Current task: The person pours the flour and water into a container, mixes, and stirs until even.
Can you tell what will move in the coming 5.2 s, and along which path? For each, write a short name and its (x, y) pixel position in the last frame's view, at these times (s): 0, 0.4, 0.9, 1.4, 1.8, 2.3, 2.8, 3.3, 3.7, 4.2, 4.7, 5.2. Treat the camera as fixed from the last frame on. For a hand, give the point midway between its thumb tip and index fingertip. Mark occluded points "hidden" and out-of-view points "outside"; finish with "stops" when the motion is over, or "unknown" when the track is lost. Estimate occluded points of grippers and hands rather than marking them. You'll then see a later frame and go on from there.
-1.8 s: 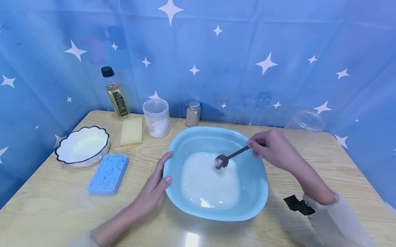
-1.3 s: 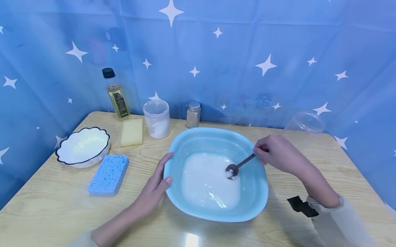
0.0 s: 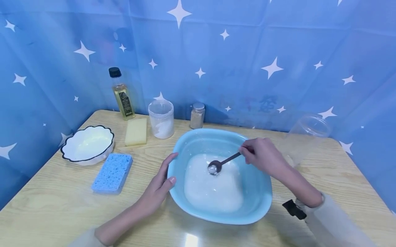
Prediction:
dark brown long-handled spoon: (226, 161) (236, 169) (229, 172) (235, 187) (226, 171) (212, 178) (240, 167) (249, 168) (248, 175) (216, 185) (239, 173) (214, 177)
right hand: (244, 154) (254, 160) (247, 162) (250, 172) (245, 163) (234, 167) (258, 158) (267, 159) (265, 166) (234, 171) (256, 164) (234, 167)

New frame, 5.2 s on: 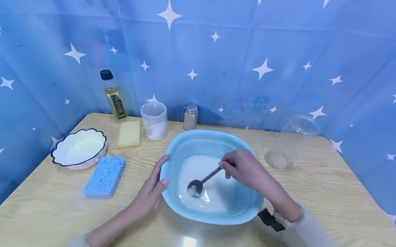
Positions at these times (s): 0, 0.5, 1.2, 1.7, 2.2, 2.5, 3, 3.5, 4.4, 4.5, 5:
dark brown long-handled spoon: (207, 178) (228, 162) (216, 165) (225, 173) (224, 170) (225, 173) (230, 170) (227, 169) (235, 184) (228, 186) (226, 167)
right hand: (226, 167) (246, 155) (235, 159) (243, 163) (242, 160) (242, 161) (250, 161) (247, 159) (252, 171) (245, 173) (245, 161)

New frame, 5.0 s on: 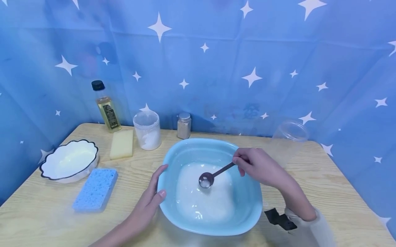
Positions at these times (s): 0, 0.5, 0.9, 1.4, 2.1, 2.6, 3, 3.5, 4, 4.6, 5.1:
dark brown long-handled spoon: (218, 172) (219, 184) (228, 197) (200, 178) (238, 184) (203, 184) (238, 166) (236, 172) (232, 193) (236, 170) (230, 156)
right hand: (237, 165) (237, 173) (242, 182) (219, 169) (251, 171) (224, 173) (250, 155) (251, 160) (245, 175) (247, 157) (242, 145)

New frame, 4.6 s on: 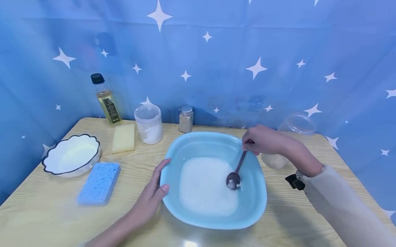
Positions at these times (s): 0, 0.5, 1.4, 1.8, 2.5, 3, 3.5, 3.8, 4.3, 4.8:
dark brown long-handled spoon: (239, 165) (233, 151) (195, 155) (191, 170) (227, 188) (232, 152) (198, 152) (192, 158) (198, 186) (231, 186)
right hand: (251, 151) (246, 139) (207, 150) (203, 162) (239, 171) (240, 143) (211, 148) (205, 154) (210, 170) (241, 167)

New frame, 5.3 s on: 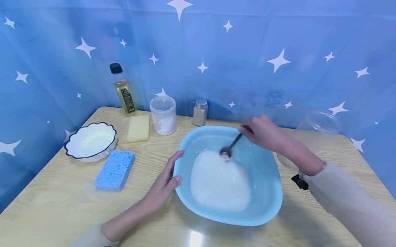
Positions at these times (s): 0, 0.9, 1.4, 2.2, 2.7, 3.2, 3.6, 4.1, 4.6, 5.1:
dark brown long-handled spoon: (233, 145) (232, 186) (249, 160) (218, 155) (220, 169) (247, 165) (236, 178) (248, 158) (227, 168) (253, 162)
right hand: (246, 134) (247, 168) (262, 145) (238, 145) (238, 154) (266, 154) (253, 163) (266, 151) (247, 157) (273, 154)

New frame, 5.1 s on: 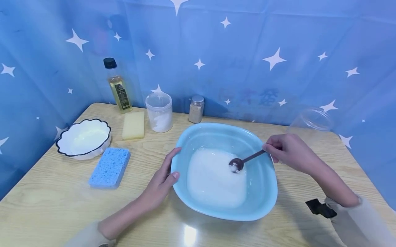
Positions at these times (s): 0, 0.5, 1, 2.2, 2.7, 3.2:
dark brown long-handled spoon: (249, 158) (238, 162) (236, 165) (224, 166) (212, 148) (227, 148)
right hand: (269, 151) (254, 158) (251, 163) (237, 166) (224, 149) (237, 150)

